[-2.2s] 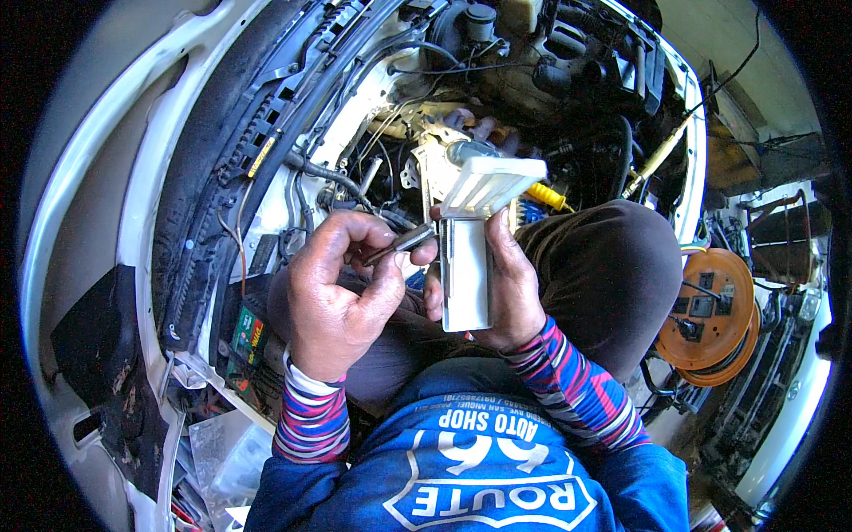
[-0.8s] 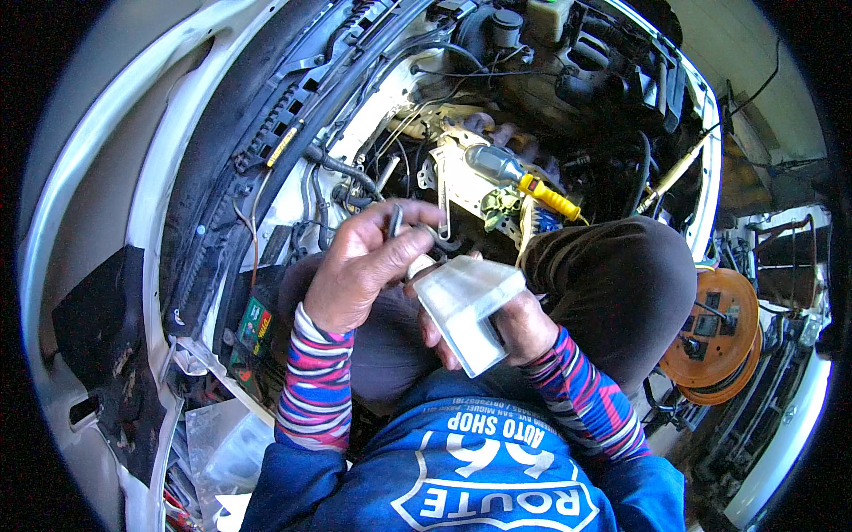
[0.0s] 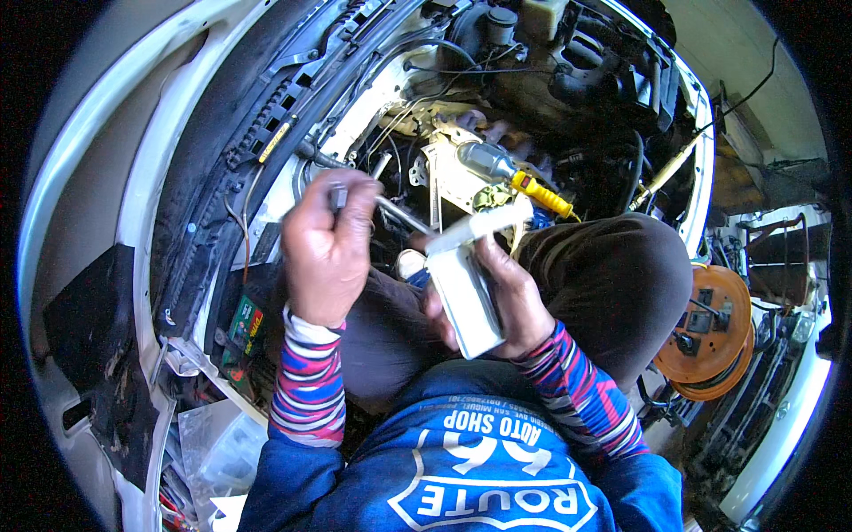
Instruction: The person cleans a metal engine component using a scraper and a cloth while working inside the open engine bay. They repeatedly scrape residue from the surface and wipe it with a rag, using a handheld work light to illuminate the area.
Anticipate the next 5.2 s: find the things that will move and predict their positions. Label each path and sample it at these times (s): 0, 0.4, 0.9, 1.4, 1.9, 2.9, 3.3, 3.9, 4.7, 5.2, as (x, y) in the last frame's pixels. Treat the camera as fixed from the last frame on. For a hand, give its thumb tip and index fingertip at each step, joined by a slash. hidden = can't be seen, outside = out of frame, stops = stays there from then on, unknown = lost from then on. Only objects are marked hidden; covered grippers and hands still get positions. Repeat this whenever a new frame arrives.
translucent plastic tool case: (465, 282) (484, 235) (500, 240) (462, 228) (314, 41) (320, 27) stops
small steel tool bit: (338, 198) (462, 317) hidden hidden hidden (472, 100) hidden hidden hidden (475, 178)
yellow-handled work light: (513, 177) (513, 177) (513, 177) (513, 177) (513, 177) (505, 171) (504, 154) (515, 142) stops
left hand: (380, 192)/(378, 192) (479, 280)/(475, 263) (445, 255)/(446, 284) (432, 249)/(429, 257) (300, 50)/(287, 69) (467, 104)/(472, 98) (447, 126)/(450, 122) (447, 150)/(447, 152) (480, 176)/(478, 175) (476, 178)/(471, 176)
right hand: (494, 228)/(428, 257) (541, 195)/(458, 198) (533, 220)/(473, 185) (481, 203)/(449, 185) (608, 145)/(589, 131) (529, 207)/(536, 188) (523, 187)/(535, 170) (545, 175)/(553, 169) (548, 185)/(551, 161) (545, 185)/(549, 160)

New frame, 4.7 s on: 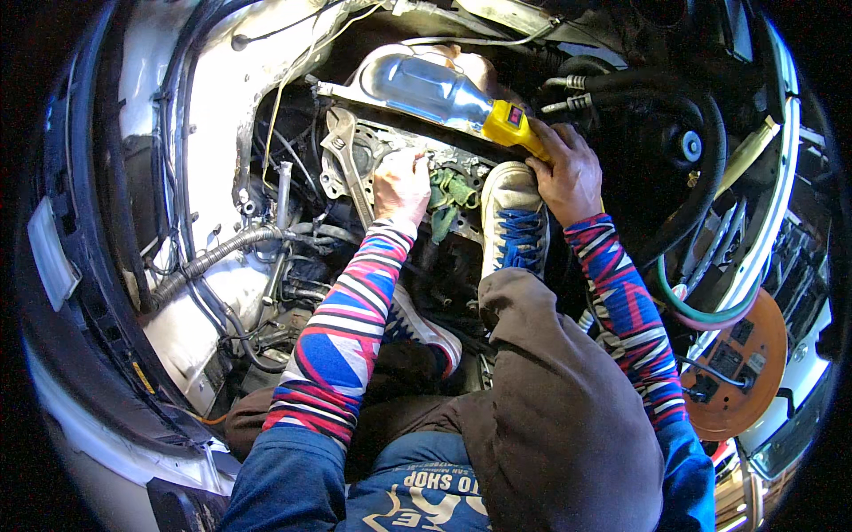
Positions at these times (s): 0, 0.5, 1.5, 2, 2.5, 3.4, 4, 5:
yellow-handled work light: (466, 108) (464, 110) (509, 71) stops
adjustable wrench: (350, 168) (350, 168) (350, 168) (350, 168) (344, 166) (399, 210) (418, 193) (411, 191)
left hand: (423, 157)/(421, 152) (420, 159)/(412, 155) (429, 163)/(415, 157) (434, 170)/(417, 158) (369, 170)/(340, 164) (417, 202)/(431, 210) (444, 190)/(449, 196) (439, 192)/(440, 187)
right hand: (535, 160)/(536, 120) (530, 162)/(531, 118) (511, 174)/(510, 150) (514, 118)/(511, 97) (433, 167)/(424, 147) (439, 167)/(428, 155) (455, 162)/(436, 151) (395, 180)/(402, 166)

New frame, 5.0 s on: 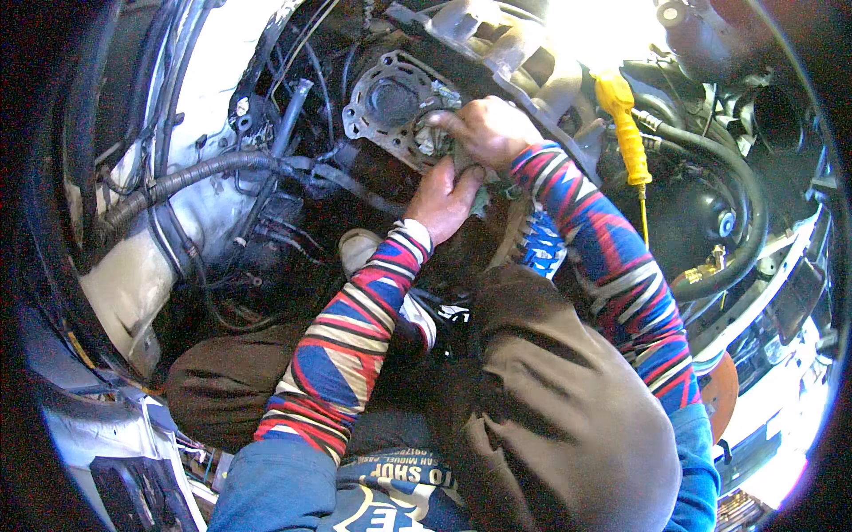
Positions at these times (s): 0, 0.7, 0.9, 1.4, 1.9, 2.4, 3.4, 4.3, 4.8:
adjustable wrench: (461, 161) (451, 144) (449, 141) (448, 128) (454, 134) (464, 158) (480, 171) (467, 161) (463, 149)
left hand: (478, 169)/(474, 162) (466, 162)/(459, 159) (460, 158)/(458, 152) (452, 148)/(443, 141) (454, 161)/(454, 144) (483, 175)/(477, 183) (506, 160)/(503, 171) (493, 164)/(489, 172) (485, 164)/(487, 166)
right hand: (434, 140)/(440, 126) (450, 102)/(459, 110) (454, 93)/(465, 116) (473, 80)/(474, 115) (500, 144)/(489, 120) (496, 141)/(485, 116) (434, 118)/(471, 128) (448, 99)/(470, 123) (464, 94)/(474, 117)

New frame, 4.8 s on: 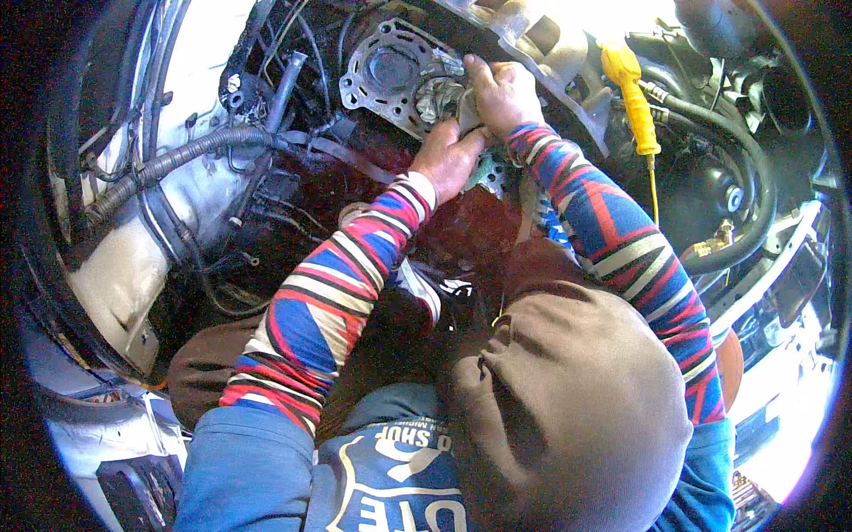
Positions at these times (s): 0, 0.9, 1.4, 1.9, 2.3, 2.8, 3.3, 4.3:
adjustable wrench: (466, 117) (462, 110) (462, 109) (463, 116) (441, 131) (438, 130) (457, 129) (456, 118)
left hand: (489, 133)/(490, 135) (479, 130)/(477, 141) (476, 130)/(471, 139) (472, 130)/(468, 138) (460, 135)/(457, 146) (458, 138)/(452, 151) (480, 131)/(472, 144) (477, 131)/(471, 136)
right hand: (466, 62)/(476, 86) (470, 53)/(480, 80) (477, 52)/(483, 84) (526, 66)/(489, 87) (528, 110)/(513, 108) (515, 102)/(505, 98) (466, 66)/(479, 97) (432, 72)/(461, 88)

